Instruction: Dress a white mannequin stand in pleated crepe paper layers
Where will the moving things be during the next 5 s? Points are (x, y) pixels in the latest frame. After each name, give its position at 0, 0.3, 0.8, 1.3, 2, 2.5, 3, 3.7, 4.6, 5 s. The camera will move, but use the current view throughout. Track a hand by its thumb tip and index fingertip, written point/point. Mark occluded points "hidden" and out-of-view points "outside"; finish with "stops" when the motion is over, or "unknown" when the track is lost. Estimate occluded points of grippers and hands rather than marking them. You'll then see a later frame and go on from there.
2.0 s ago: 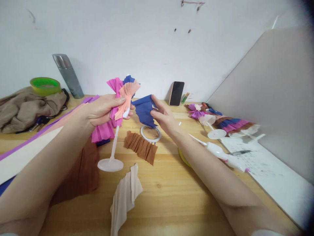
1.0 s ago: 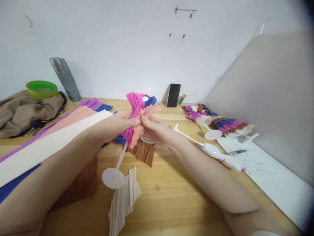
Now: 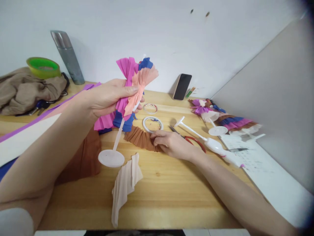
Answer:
white mannequin stand with pink, peach and blue pleated paper: (130, 105) (130, 103) (129, 104) (136, 107) (142, 109) (132, 102) (128, 98) (123, 90) (133, 103) (132, 103)
pale beige crepe paper piece: (125, 184) (123, 189) (150, 133) (167, 116) (165, 115) (160, 107) (159, 110) (135, 154) stops
left hand: (140, 90)/(141, 99) (140, 87)/(141, 97) (140, 89)/(141, 98) (144, 97)/(149, 97) (148, 96)/(154, 103) (134, 92)/(141, 94) (130, 90)/(137, 92) (126, 75)/(134, 83) (138, 90)/(142, 97) (138, 91)/(142, 97)
right hand: (159, 142)/(155, 148) (140, 171)/(131, 174) (156, 133)/(159, 137) (170, 120)/(172, 124) (169, 123)/(167, 126) (171, 120)/(172, 122) (172, 119)/(173, 122) (153, 146)/(147, 147) (160, 132)/(155, 130) (160, 131)/(157, 130)

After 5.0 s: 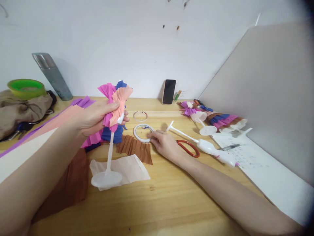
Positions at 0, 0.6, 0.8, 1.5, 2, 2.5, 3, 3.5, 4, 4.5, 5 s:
white mannequin stand with pink, peach and blue pleated paper: (116, 117) (121, 121) (125, 124) (132, 129) (134, 132) (134, 132) (118, 117) (105, 108) (135, 133) (133, 131) (133, 131)
brown pleated crepe paper piece: (134, 149) (134, 149) (134, 149) (155, 134) (155, 136) (156, 136) (140, 123) (117, 130) stops
white double-sided tape roll: (144, 133) (147, 132) (148, 129) (148, 119) (152, 119) (155, 118) (159, 115) (156, 117) (152, 122) stops
left hand: (121, 104)/(126, 109) (126, 108)/(131, 115) (131, 111)/(135, 116) (142, 115)/(145, 118) (144, 121)/(144, 130) (143, 122)/(143, 131) (124, 103)/(124, 114) (115, 97)/(118, 107) (145, 122)/(145, 133) (139, 118)/(142, 132) (140, 118)/(141, 132)
right hand: (152, 139)/(148, 138) (150, 139)/(148, 138) (151, 138)/(150, 138) (152, 125)/(153, 128) unknown

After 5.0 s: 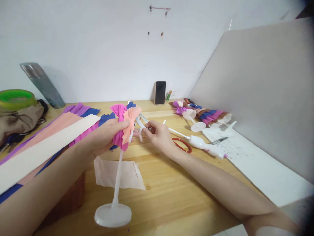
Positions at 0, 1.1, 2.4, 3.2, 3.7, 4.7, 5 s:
white mannequin stand with pink, peach and blue pleated paper: (126, 134) (122, 133) hidden (115, 132) (115, 136) (110, 136) (110, 137)
white double-sided tape roll: (142, 122) (142, 130) (147, 128) (152, 136) (143, 142) stops
scissors with yellow and red handles: (181, 146) (181, 146) (181, 146) (181, 146) (181, 146) (176, 154) (176, 165)
right hand: (144, 130)/(145, 133) (151, 120)/(147, 127) (178, 106)/(179, 113) (180, 111)/(185, 113) (186, 122)/(188, 117) (180, 158)/(168, 145) (180, 173)/(179, 167)

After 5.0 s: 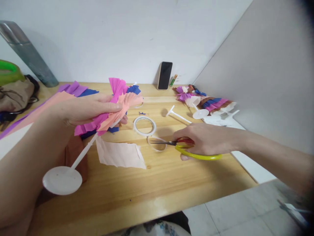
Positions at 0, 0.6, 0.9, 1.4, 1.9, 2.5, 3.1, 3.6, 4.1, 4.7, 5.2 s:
white mannequin stand with pink, peach and blue pleated paper: (111, 118) (110, 119) (109, 119) (106, 117) (106, 116) (106, 116) (103, 115) (102, 116) stops
scissors with yellow and red handles: (185, 147) (165, 153) (172, 148) (187, 136) (172, 137) (171, 120) (149, 124) (151, 128) (154, 133) (140, 130) (139, 130)
curled strip of white tape: hidden hidden hidden hidden (142, 131) (142, 131) (142, 131) (146, 113) (146, 113) hidden hidden
left hand: (125, 108)/(126, 112) (124, 106)/(125, 116) (124, 107)/(124, 117) (119, 105)/(124, 109) (118, 104)/(122, 107) (118, 106)/(120, 116) (117, 106)/(118, 113) stops
right hand: (180, 154)/(179, 150) (174, 150)/(174, 156) (178, 150)/(173, 149) (186, 138)/(185, 141) (173, 137)/(173, 137) (167, 123)/(167, 122) (151, 128)/(150, 127) unknown

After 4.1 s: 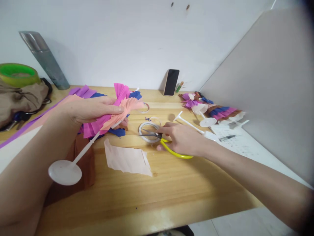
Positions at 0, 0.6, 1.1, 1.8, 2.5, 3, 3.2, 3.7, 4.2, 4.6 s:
scissors with yellow and red handles: (166, 141) (154, 137) (153, 137) (152, 136) (153, 137) (156, 138) (157, 140) (154, 138) (153, 139) (155, 142)
right hand: (157, 146)/(155, 134) (146, 141)/(150, 132) (146, 142)/(150, 133) (144, 140)/(149, 135) (145, 142)/(144, 131) (147, 146)/(141, 133) (149, 148)/(142, 132) (146, 145)/(142, 133) (144, 143)/(151, 139) (147, 148)/(145, 136)

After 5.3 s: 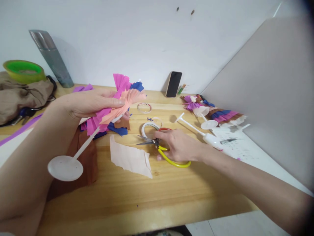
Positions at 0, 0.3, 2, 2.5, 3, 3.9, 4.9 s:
white mannequin stand with pink, peach and blue pleated paper: (113, 114) (112, 114) hidden (122, 106) (125, 110) (131, 116) (132, 117)
scissors with yellow and red handles: (163, 147) (163, 148) (189, 140) stops
curled strip of white tape: (156, 122) (156, 122) (147, 113) (150, 108) (149, 111) (151, 110) (152, 109)
right hand: (156, 156)/(152, 141) (156, 158)/(151, 144) (152, 112)/(154, 118) (156, 108)/(158, 115) (153, 111)/(153, 118) stops

